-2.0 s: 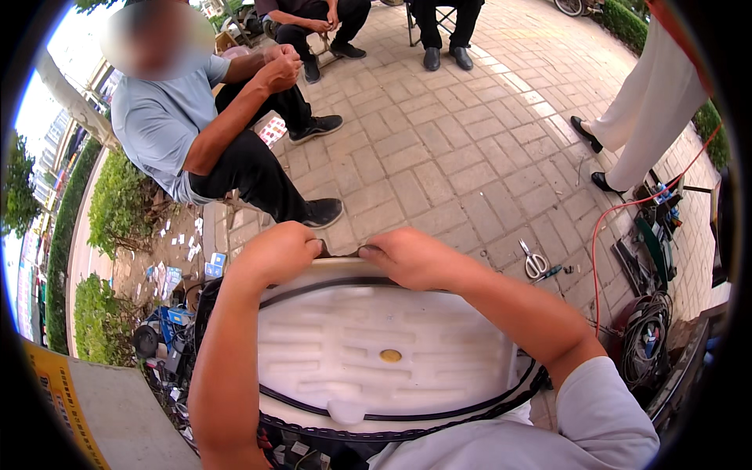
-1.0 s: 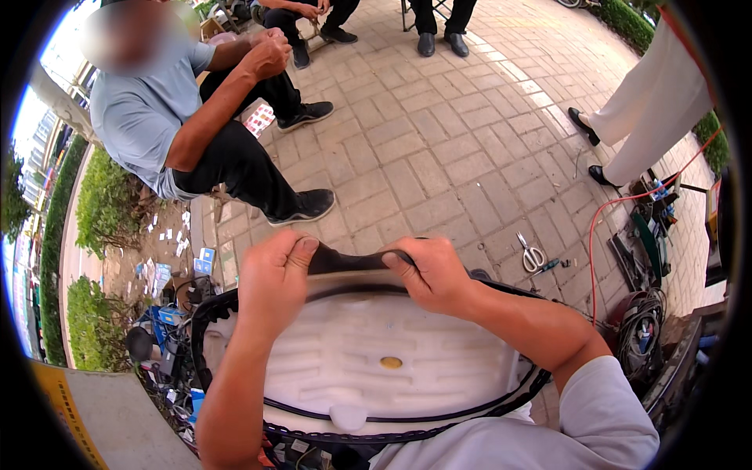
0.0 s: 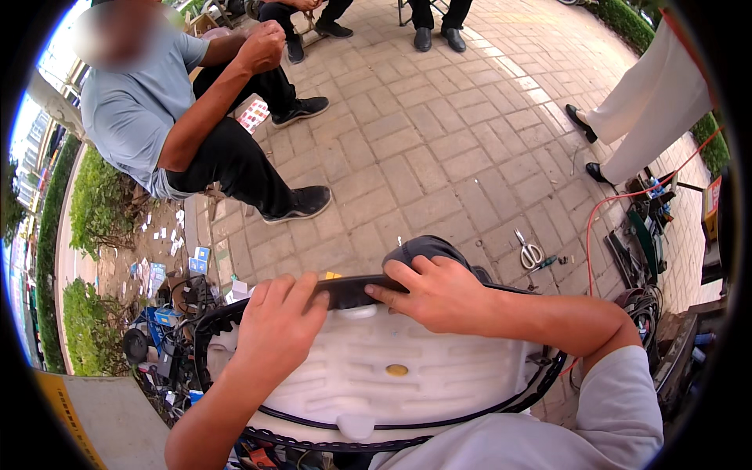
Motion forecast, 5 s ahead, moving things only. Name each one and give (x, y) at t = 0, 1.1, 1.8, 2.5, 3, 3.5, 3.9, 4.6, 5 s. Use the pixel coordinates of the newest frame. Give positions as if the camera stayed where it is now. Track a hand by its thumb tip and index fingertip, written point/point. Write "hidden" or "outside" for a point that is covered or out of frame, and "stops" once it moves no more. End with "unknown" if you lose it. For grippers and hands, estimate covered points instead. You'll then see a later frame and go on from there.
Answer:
scooter seat with white base and black cover: (376, 364) (376, 384) (382, 373) (400, 398) (402, 377) (389, 383) (388, 383) (412, 391) (391, 377)
left hand: (313, 317)/(321, 297) (332, 360)/(323, 333) (359, 345)/(349, 312) (352, 370)/(360, 344) (359, 331)/(364, 309) (360, 320)/(365, 301) (363, 329)/(368, 308) (360, 374)/(363, 350) (346, 344)/(349, 324)
right hand: (406, 306)/(375, 289) (409, 338)/(377, 319) (404, 346)/(372, 324) (440, 366)/(421, 324) (449, 325)/(444, 301) (424, 332)/(426, 325) (415, 343)/(418, 338) (433, 395)/(411, 371) (436, 373)/(422, 361)

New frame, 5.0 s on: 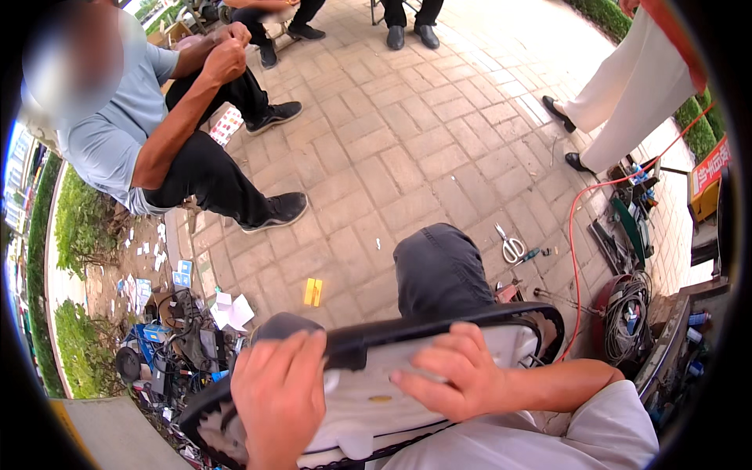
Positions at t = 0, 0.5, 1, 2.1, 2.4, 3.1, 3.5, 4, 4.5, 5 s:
scooter seat with white base and black cover: (367, 391) (395, 346) (410, 348) (402, 374) (402, 374) (402, 372) (398, 374) (400, 373) (400, 376) (404, 377)
left hand: (319, 360)/(318, 341) (349, 273)/(343, 260) (349, 303)/(338, 296) (274, 332)/(267, 330) (293, 325)/(287, 328) (293, 323)/(284, 303) (292, 308)/(286, 305) (276, 311)/(272, 308) (315, 363)/(311, 354) (357, 387)/(362, 379)
right hand: (415, 383)/(397, 374) (392, 268)/(389, 253) (390, 294)/(378, 282) (383, 300)/(371, 289) (368, 296)/(361, 286) (347, 283)/(362, 282) (345, 277)/(362, 278) (354, 270)/(362, 266) (405, 308)/(396, 300) (447, 340)/(421, 327)

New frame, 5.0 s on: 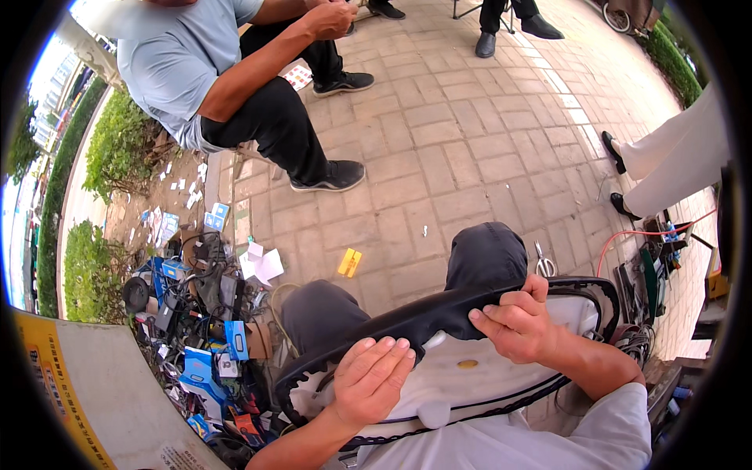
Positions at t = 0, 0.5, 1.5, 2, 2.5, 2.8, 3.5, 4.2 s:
scooter seat with white base and black cover: (448, 361) (456, 355) (452, 358) (456, 354) (459, 346) (458, 345) (463, 349) (450, 330)
left hand: (400, 362)/(410, 355) (419, 356)/(427, 347) (420, 354)/(426, 349) (411, 354)/(414, 349) (408, 355)/(411, 353) (405, 352)/(410, 350) (408, 378)/(409, 374) (381, 304)/(387, 297)
right hand: (490, 335)/(476, 317) (473, 325)/(467, 317) (480, 327)/(474, 318) (476, 333)/(475, 327) (471, 340)/(472, 332) (473, 332)/(472, 321) (480, 345)/(473, 334) (446, 285)/(439, 276)

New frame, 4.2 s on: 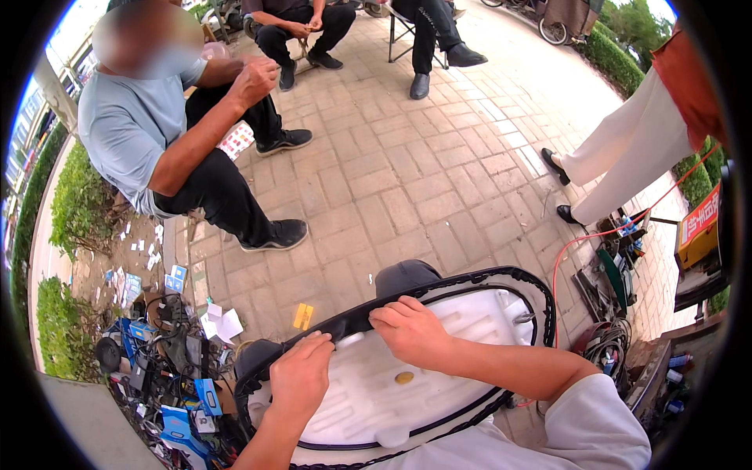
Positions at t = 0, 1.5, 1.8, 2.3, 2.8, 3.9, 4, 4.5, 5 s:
scooter seat with white base and black cover: (394, 370) (423, 338) (429, 335) (407, 343) (391, 363) (393, 376) stops
left hand: (325, 353)/(329, 347) (322, 347)/(323, 341) (320, 348)/(322, 340) (319, 348)/(325, 337) (346, 337)/(339, 336) (346, 349)/(345, 346) (349, 350)/(345, 348) (348, 347)/(345, 346) (345, 334)/(341, 333)
right hand: (385, 330)/(377, 322) (373, 331)/(368, 323) (366, 332)/(364, 322) (372, 330)/(366, 321) (381, 334)/(377, 330) (386, 340)/(378, 333) (386, 340)/(377, 332) (385, 338)/(375, 329) (378, 335)/(372, 328)

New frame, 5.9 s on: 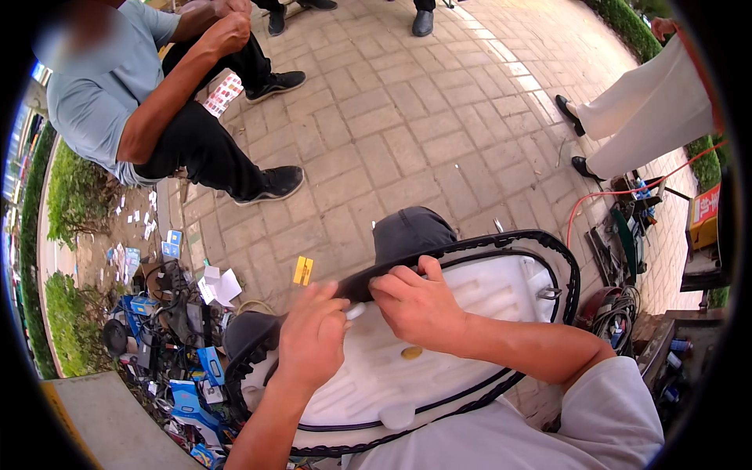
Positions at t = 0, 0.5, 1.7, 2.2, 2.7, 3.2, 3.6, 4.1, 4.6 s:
scooter seat with white base and black cover: (398, 347) (402, 344) (400, 344) (400, 342) (399, 341) (411, 352) (408, 333) stops
left hand: (345, 320)/(340, 320) (352, 327)/(345, 324) (343, 311)/(340, 308) (343, 306)/(339, 305) (341, 301)/(334, 300) (349, 325)/(344, 327) (346, 308)/(340, 308) (345, 315)/(340, 315) (340, 329)/(338, 324)
right hand: (389, 305)/(381, 298) (397, 325)/(385, 308) (388, 311)/(385, 292) (388, 306)/(385, 288) (386, 301)/(382, 287) (395, 316)/(391, 303) (393, 302)/(390, 293) (387, 299)/(388, 291) (386, 302)/(387, 295)

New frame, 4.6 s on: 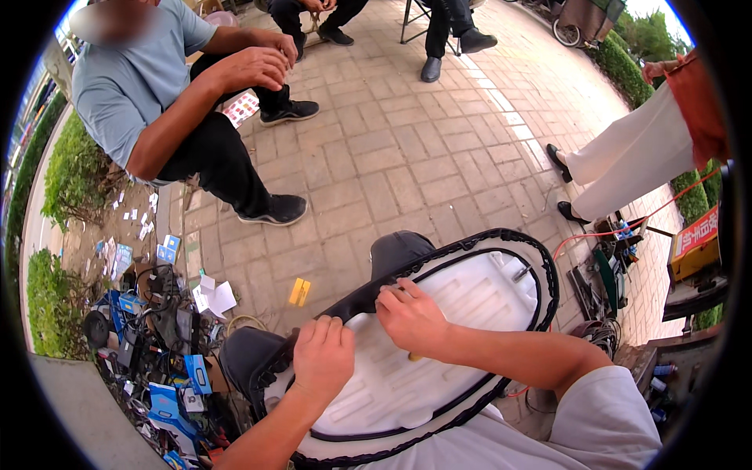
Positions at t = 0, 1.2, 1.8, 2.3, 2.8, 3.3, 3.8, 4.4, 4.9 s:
scooter seat with white base and black cover: (404, 349) (401, 347) (401, 347) (403, 346) (402, 347) (401, 348) (410, 332) (399, 339) (399, 345)
left hand: (344, 338)/(343, 333) (335, 343)/(333, 337) (339, 340)/(335, 332) (340, 340)/(335, 333) (339, 341)/(335, 335) (340, 339)/(335, 333) (339, 333)/(336, 329) (336, 334)/(334, 329) (330, 334)/(325, 331)

